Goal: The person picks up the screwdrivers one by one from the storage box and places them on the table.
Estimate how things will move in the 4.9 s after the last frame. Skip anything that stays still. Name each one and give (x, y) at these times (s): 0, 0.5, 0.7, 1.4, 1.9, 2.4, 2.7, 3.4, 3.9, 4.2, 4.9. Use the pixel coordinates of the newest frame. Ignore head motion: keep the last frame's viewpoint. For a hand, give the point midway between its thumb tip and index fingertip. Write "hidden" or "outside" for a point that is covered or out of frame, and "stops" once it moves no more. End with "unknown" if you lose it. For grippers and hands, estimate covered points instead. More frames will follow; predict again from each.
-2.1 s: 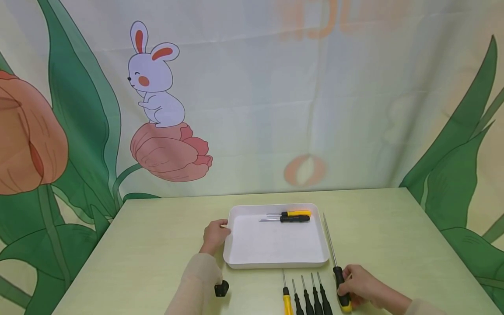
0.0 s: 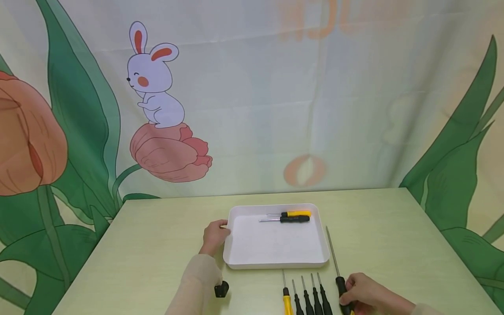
right hand: (328, 282) (330, 282) (332, 281) (335, 255) (329, 233) (314, 219) (304, 216) (290, 212) (284, 213) stops

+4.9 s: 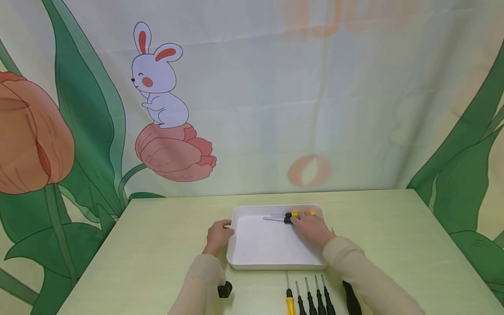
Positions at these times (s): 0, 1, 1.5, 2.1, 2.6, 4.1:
medium black-handled screwdriver: (291, 220) (294, 222) (295, 220) (298, 218) (299, 218) (326, 223)
right hand: (285, 215) (287, 215) (290, 214) (293, 214) (295, 215) (317, 224)

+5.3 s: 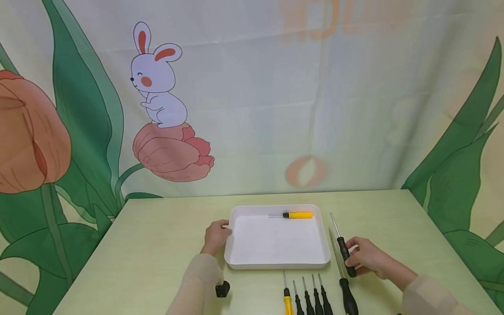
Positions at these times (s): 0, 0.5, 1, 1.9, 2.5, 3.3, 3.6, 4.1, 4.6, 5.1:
medium black-handled screwdriver: (343, 245) (346, 255) (351, 264) (356, 275) (356, 278) (356, 281) stops
right hand: (330, 246) (334, 254) (338, 262) (342, 273) (342, 277) (341, 281) (341, 281) (341, 281) (344, 276) (345, 263)

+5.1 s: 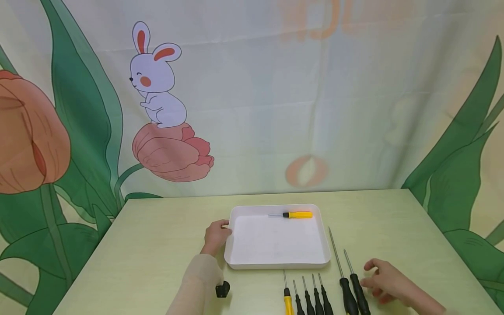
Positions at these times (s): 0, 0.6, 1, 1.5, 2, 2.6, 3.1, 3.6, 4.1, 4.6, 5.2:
right hand: (345, 263) (336, 244) (325, 232) (310, 221) (297, 217) (291, 214) (289, 212) (288, 210) (287, 209) (289, 215) (287, 216)

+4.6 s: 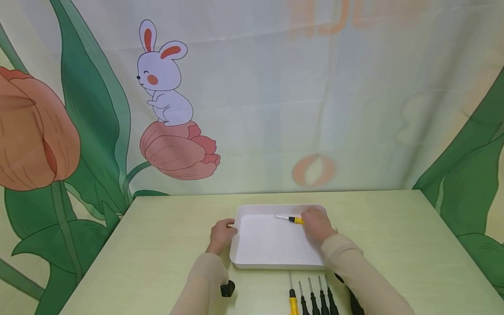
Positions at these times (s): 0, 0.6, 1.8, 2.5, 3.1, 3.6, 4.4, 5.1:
yellow-handled screwdriver with black collar: (297, 220) (297, 221) (298, 221) (300, 226) (303, 224) (309, 224) (327, 236) (345, 249)
right hand: (295, 215) (294, 216) (295, 218) (295, 224) (296, 223) (301, 224) (318, 235) (333, 247)

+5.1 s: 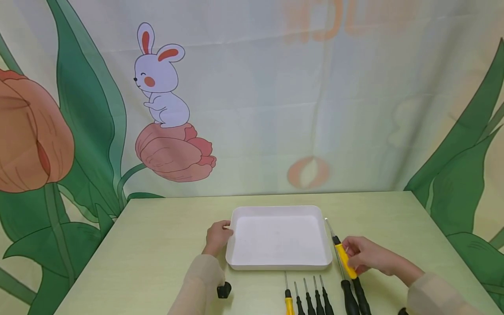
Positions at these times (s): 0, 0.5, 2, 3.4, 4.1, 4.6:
yellow-handled screwdriver with black collar: (339, 249) (352, 256) (368, 279) (368, 285) stops
right hand: (327, 247) (338, 254) (354, 276) (355, 283) stops

